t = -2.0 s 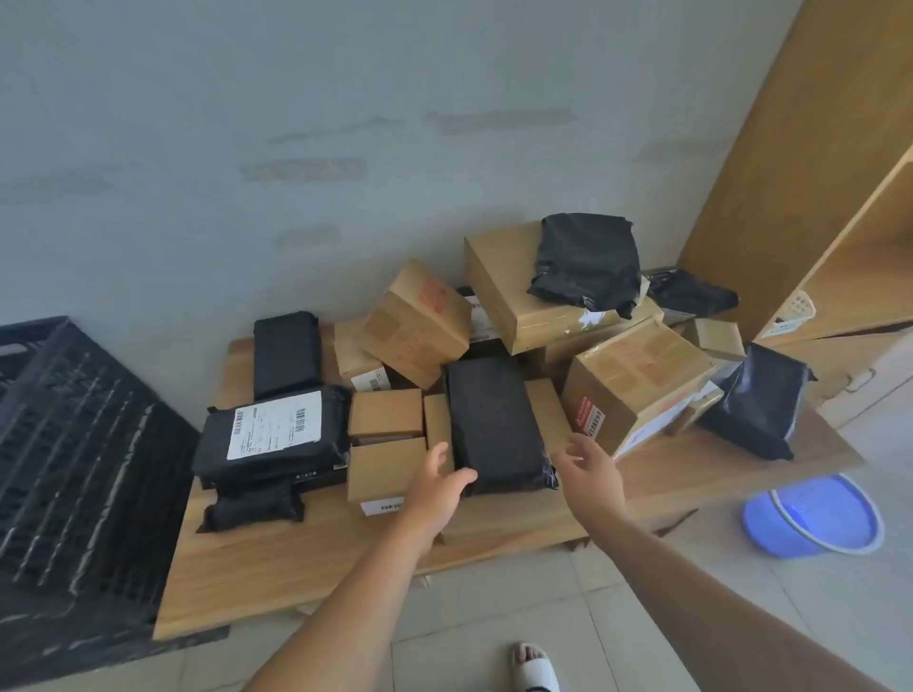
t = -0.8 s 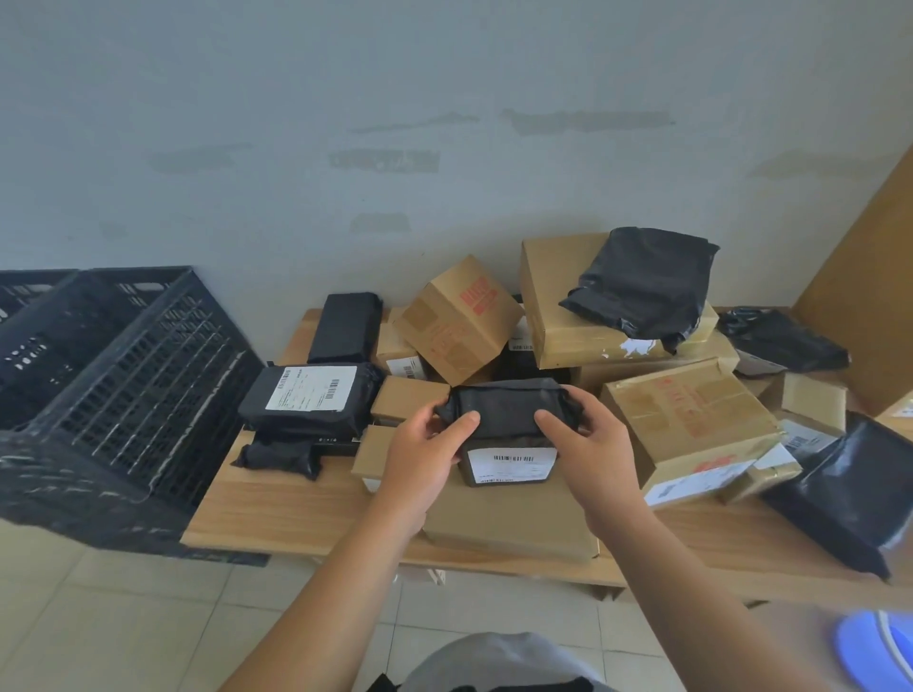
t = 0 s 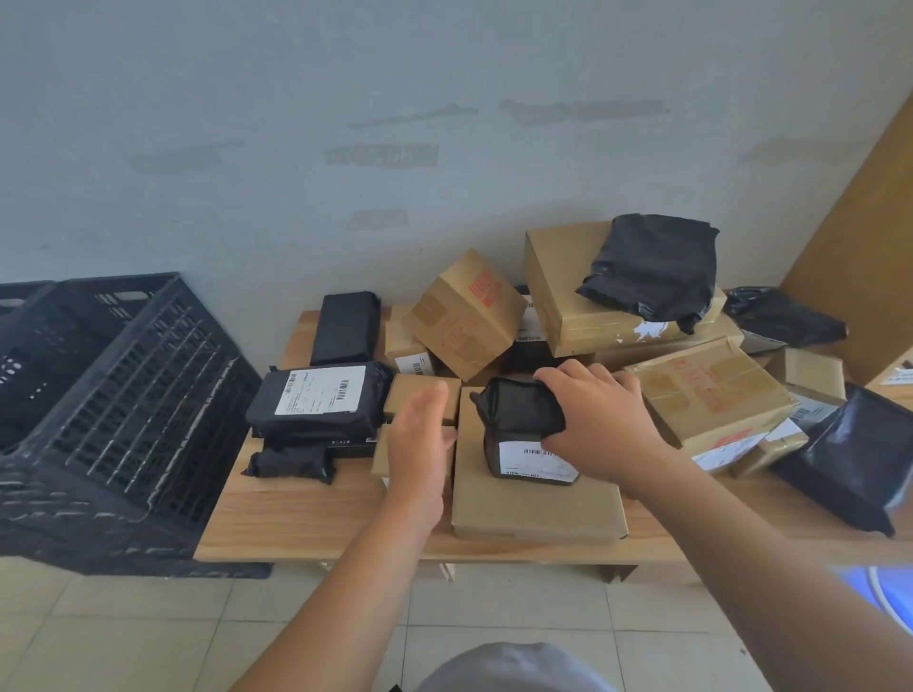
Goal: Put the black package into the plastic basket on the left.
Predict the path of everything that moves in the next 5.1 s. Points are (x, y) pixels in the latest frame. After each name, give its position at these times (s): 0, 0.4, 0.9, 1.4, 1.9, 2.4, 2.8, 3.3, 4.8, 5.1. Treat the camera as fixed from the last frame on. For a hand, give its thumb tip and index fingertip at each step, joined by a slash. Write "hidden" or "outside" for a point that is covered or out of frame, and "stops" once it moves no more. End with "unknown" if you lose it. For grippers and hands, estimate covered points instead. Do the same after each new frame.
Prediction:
flat black package with white label: (525, 428) (419, 356) (163, 425) outside outside outside outside outside outside outside
left hand: (440, 386)/(439, 382) (324, 403)/(332, 402) (135, 463)/(166, 427) outside outside outside outside outside outside outside
right hand: (543, 427)/(532, 366) (493, 381)/(492, 374) (244, 475)/(256, 456) (20, 497)/(86, 450) outside outside outside outside outside outside

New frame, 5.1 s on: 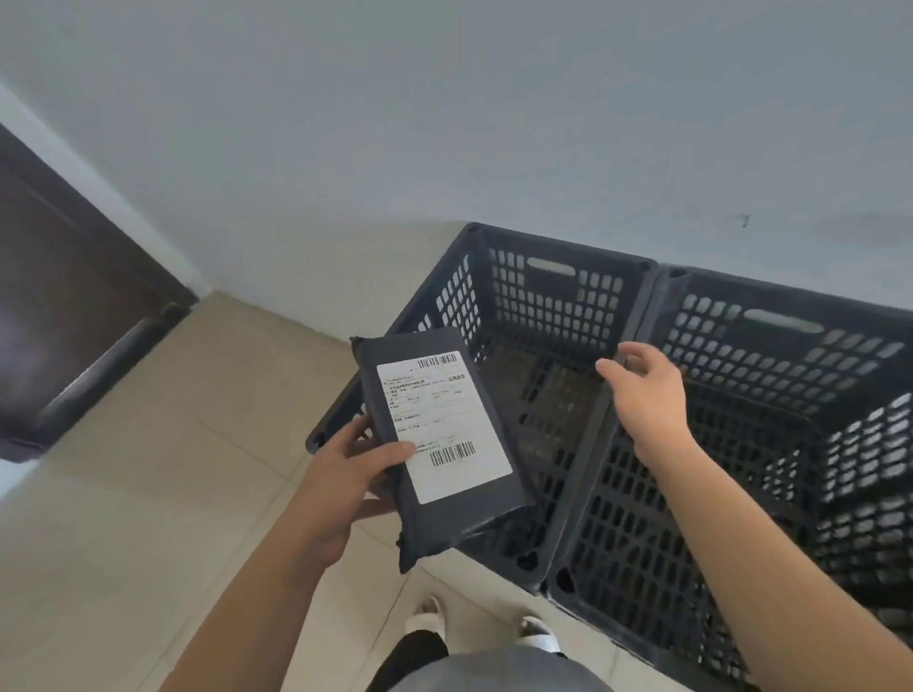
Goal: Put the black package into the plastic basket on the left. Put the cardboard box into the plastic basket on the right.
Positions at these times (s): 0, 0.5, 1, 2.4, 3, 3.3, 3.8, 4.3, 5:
flat black package with white label: (439, 435) (508, 379) (563, 381) (551, 389) hidden hidden hidden hidden hidden
left hand: (412, 449)/(401, 417) (502, 385)/(489, 365) (547, 388)/(545, 371) (606, 471)/(624, 471) outside unknown
right hand: (602, 354)/(618, 341) (590, 372)/(621, 331) (596, 370)/(628, 336) (694, 512)/(734, 487) unknown

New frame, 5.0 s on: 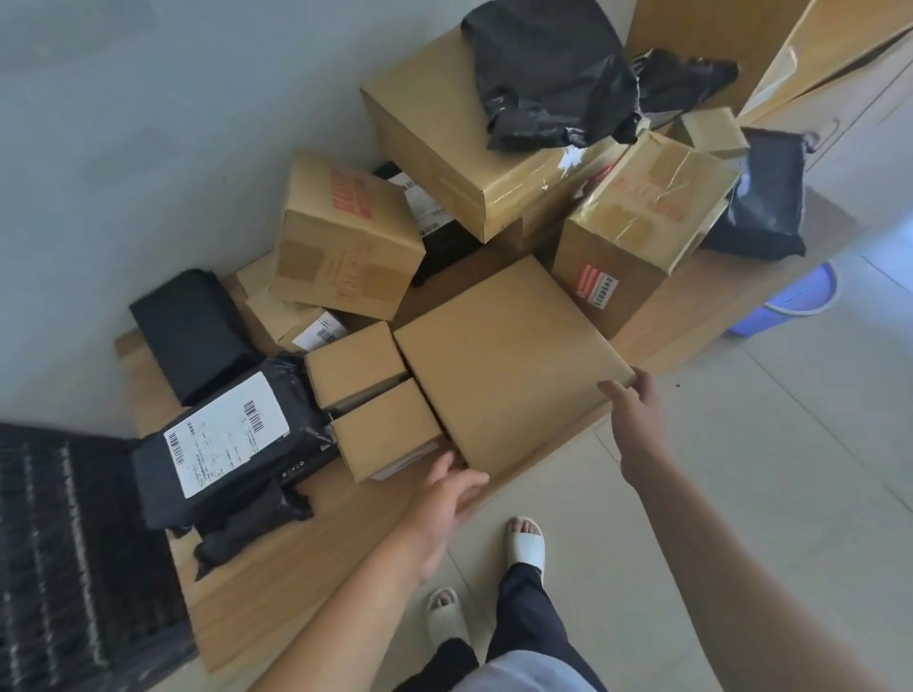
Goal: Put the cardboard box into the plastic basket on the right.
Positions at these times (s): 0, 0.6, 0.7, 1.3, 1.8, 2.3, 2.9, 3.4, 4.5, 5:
flat square cardboard box: (511, 364) (546, 473) (539, 496) (335, 616) (218, 642) (209, 659) (224, 638) (54, 501) outside (23, 560)
left hand: (486, 483)/(453, 454) (410, 566)/(408, 523) (397, 590)/(399, 540) outside outside outside outside outside outside outside
right hand: (603, 383)/(616, 370) (636, 454)/(667, 381) (636, 467)/(668, 394) (422, 563)/(427, 509) (247, 615)/(258, 547) (239, 659)/(219, 568) outside/(104, 603) (122, 551)/(132, 524) (42, 476)/outside (102, 496)/(47, 428)

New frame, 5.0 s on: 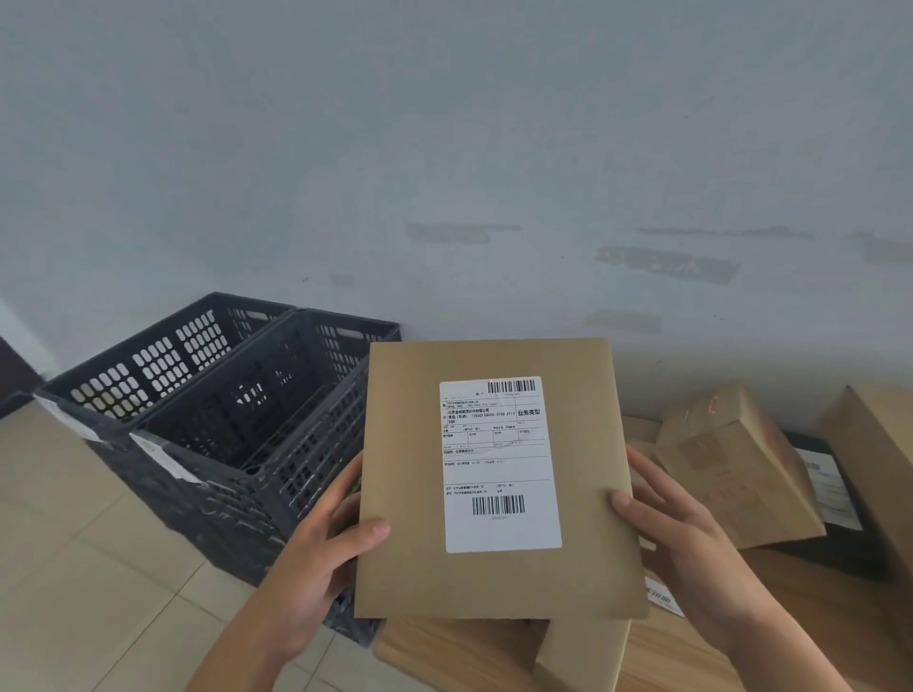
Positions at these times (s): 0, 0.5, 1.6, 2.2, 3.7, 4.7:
flat square cardboard box: (498, 478) (362, 555) (74, 567) (36, 403) (277, 392) (331, 401)
left hand: (395, 524)/(378, 449) (233, 654)/(219, 561) outside outside (219, 377)/(223, 356) (223, 385)/(224, 363)
right hand: (614, 498)/(606, 441) (471, 533)/(464, 483) (158, 528)/(175, 493) (110, 376)/(119, 363) (251, 405)/(253, 421) (303, 420)/(310, 432)

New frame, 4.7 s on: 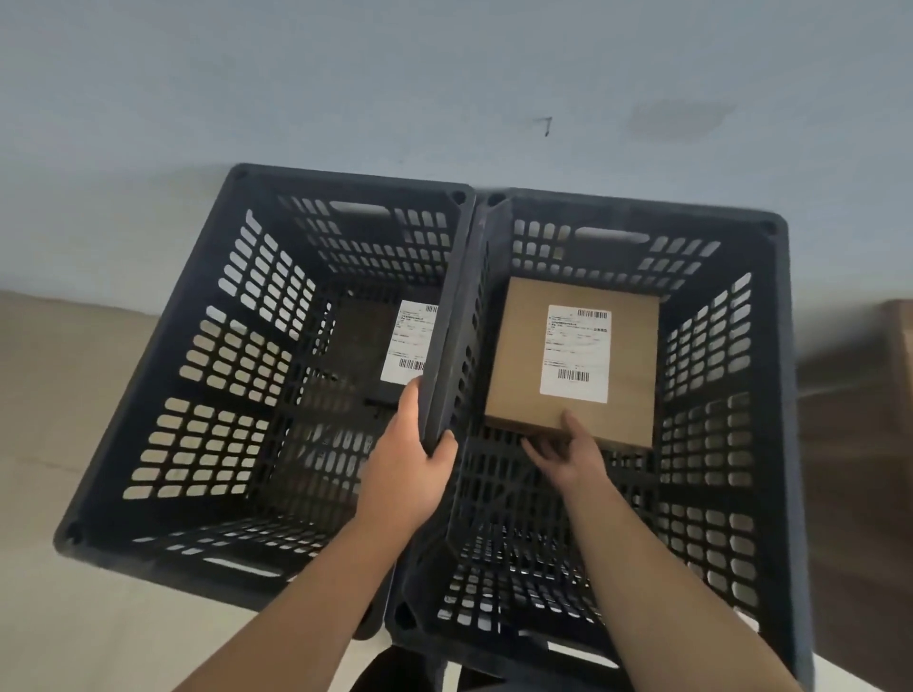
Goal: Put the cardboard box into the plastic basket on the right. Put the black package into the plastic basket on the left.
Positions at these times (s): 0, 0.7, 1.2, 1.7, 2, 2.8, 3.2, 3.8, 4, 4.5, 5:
left hand: (447, 431)/(411, 373) (512, 646)/(532, 640) outside outside outside outside outside unknown
right hand: (552, 414)/(554, 420) outside outside outside outside outside outside unknown

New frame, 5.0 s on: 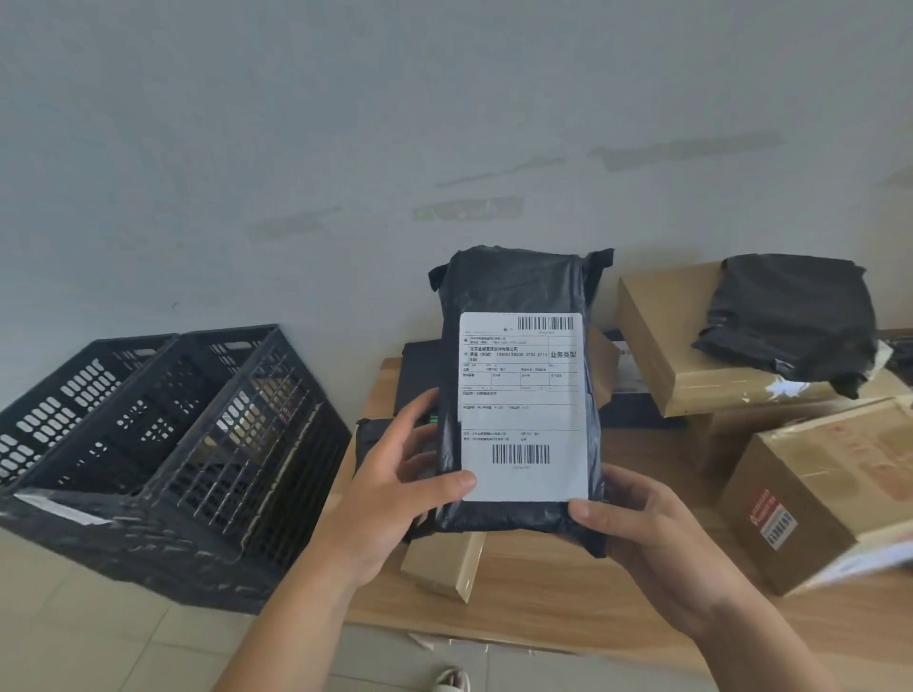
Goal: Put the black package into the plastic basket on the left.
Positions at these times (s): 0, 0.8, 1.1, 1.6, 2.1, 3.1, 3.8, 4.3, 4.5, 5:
bulky black package with white label: (518, 397) (519, 464) (478, 477) outside outside outside outside outside outside (81, 418)
left hand: (477, 486)/(450, 392) (475, 574)/(450, 461) (429, 608)/(412, 482) outside outside outside outside outside outside (59, 428)/(67, 405)
right hand: (571, 506)/(549, 467) (597, 564)/(592, 465) (562, 591)/(554, 486) outside outside outside outside outside outside (92, 416)/(118, 386)

